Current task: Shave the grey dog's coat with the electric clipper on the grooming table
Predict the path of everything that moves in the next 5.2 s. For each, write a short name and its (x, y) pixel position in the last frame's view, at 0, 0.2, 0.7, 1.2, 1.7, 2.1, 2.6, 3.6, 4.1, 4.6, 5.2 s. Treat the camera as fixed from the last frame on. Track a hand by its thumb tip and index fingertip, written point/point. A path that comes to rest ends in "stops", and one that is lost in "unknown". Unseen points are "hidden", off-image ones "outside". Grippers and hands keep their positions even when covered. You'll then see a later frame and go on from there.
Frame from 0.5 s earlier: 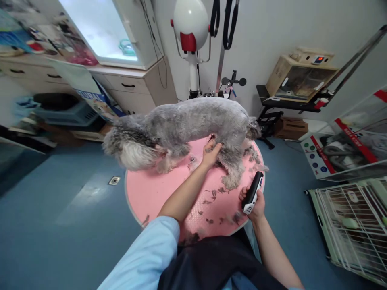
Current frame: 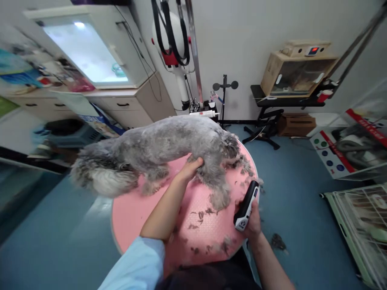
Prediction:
black and white electric clipper: (247, 205) (258, 181) (273, 134) (183, 114) (149, 118) (159, 116) (157, 111) (188, 101) (187, 106) (188, 102) (190, 101)
left hand: (201, 159)/(205, 156) (197, 160)/(197, 164) (198, 154)/(198, 160) (191, 146)/(201, 152) (196, 150)/(199, 159) (193, 151)/(199, 162) (181, 151)/(182, 164) (180, 148)/(177, 163) (185, 145)/(171, 163) unknown
right hand: (249, 198)/(240, 201) (264, 174)/(254, 173) (268, 136)/(264, 136) (188, 124)/(177, 117) (158, 126)/(149, 123) (179, 126)/(164, 128) (167, 117)/(153, 125) (198, 107)/(188, 122) (197, 109)/(186, 122) (203, 111)/(191, 122) (199, 110)/(189, 119)

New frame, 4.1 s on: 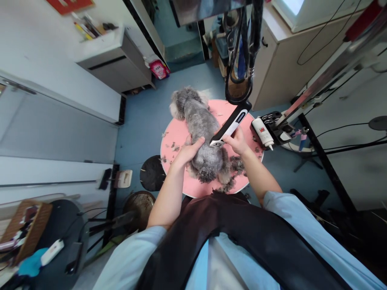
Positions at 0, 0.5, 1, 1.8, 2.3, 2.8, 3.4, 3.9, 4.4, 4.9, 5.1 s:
black and white electric clipper: (231, 124) (231, 124) (233, 125) (232, 136) (228, 141) (226, 128) (223, 149) (245, 134) (230, 118) (229, 125) (232, 120)
right hand: (221, 137)/(220, 129) (218, 143)/(216, 135) (218, 139)/(219, 132) (218, 153)/(215, 147) (214, 153)/(213, 147) (211, 145)/(212, 141) (213, 162)/(211, 153) (237, 143)/(236, 139) (220, 125)/(221, 124) (221, 130)/(221, 129) (224, 123)/(226, 125)

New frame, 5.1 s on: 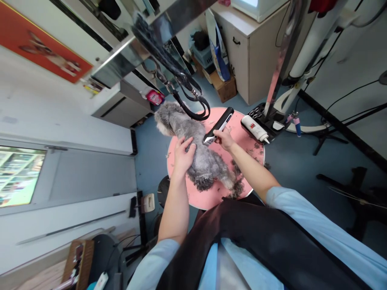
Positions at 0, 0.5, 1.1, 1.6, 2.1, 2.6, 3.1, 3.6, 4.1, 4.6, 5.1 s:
black and white electric clipper: (219, 126) (217, 128) (215, 125) (218, 132) (222, 145) (223, 146) (223, 151) (224, 150) (244, 153) (230, 123) (174, 91)
left hand: (193, 144)/(192, 138) (193, 144)/(192, 138) (194, 144)/(194, 138) (199, 145)/(194, 138) (199, 143)/(194, 138) (200, 142)/(196, 137) (201, 140)/(196, 136) (200, 149)/(200, 143) (200, 131)/(196, 128) (195, 126)/(195, 126) (198, 141)/(202, 134)
right hand: (211, 131)/(215, 131) (211, 135)/(212, 136) (205, 133)/(210, 132) (206, 143)/(208, 141) (208, 159)/(208, 153) (207, 159)/(208, 152) (209, 164)/(209, 157) (216, 164)/(217, 159) (238, 159)/(241, 155) (224, 128)/(229, 125) (171, 102)/(179, 94)

